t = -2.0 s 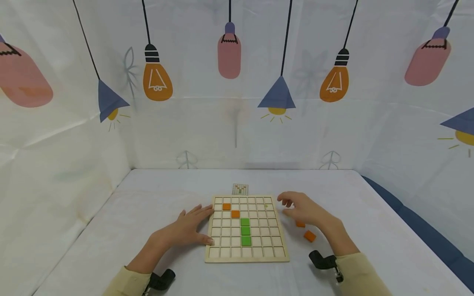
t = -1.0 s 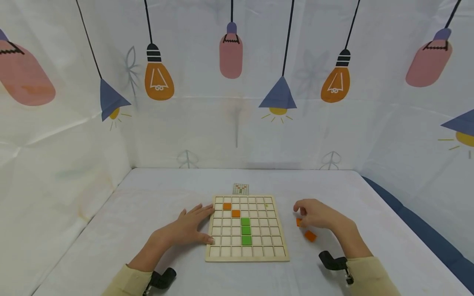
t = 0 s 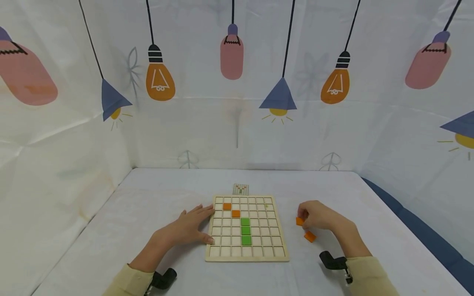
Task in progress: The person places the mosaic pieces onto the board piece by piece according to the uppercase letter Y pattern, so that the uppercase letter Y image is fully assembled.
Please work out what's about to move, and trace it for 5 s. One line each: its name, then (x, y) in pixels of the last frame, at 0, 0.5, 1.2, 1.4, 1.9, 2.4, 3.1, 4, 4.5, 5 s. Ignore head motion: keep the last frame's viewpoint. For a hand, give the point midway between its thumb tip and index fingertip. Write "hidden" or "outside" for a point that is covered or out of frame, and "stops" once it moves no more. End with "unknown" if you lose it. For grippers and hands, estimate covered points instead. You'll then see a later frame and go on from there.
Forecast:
orange square mosaic tile: (300, 221) (299, 221) (298, 220) (298, 219) (294, 218) (291, 217) (285, 215) (276, 208) (269, 205) (264, 205)
right hand: (304, 227) (304, 228) (303, 228) (303, 227) (300, 223) (295, 222) (288, 220) (279, 213) (273, 211) (268, 210)

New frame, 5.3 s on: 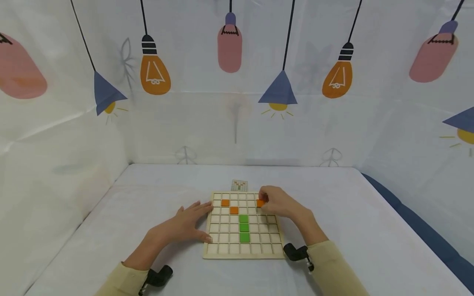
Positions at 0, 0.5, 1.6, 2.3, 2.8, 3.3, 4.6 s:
orange square mosaic tile: (261, 203) (256, 204) (253, 210) stops
right hand: (265, 208) (258, 210) (254, 214) (252, 212) (253, 213) (257, 210) (265, 215)

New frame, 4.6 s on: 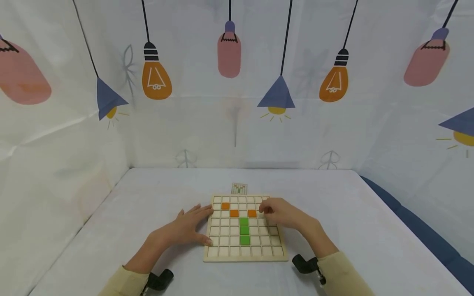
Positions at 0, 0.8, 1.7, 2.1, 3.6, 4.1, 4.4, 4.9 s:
orange square mosaic tile: hidden (309, 238) (309, 238) (309, 238) (305, 232) (300, 228) (296, 225) (291, 220)
right hand: (264, 217) (281, 223) (300, 231) (307, 237) (308, 237) (303, 234) (297, 230) (290, 225)

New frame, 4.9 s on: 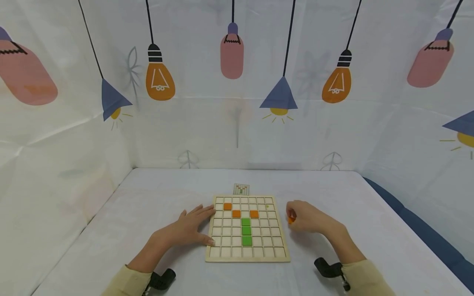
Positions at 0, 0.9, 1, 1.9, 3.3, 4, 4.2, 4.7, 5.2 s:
orange square mosaic tile: (293, 220) (281, 211) (279, 211) (274, 208) (265, 207) stops
right hand: (292, 226) (281, 216) (280, 217) (275, 213) (266, 211) stops

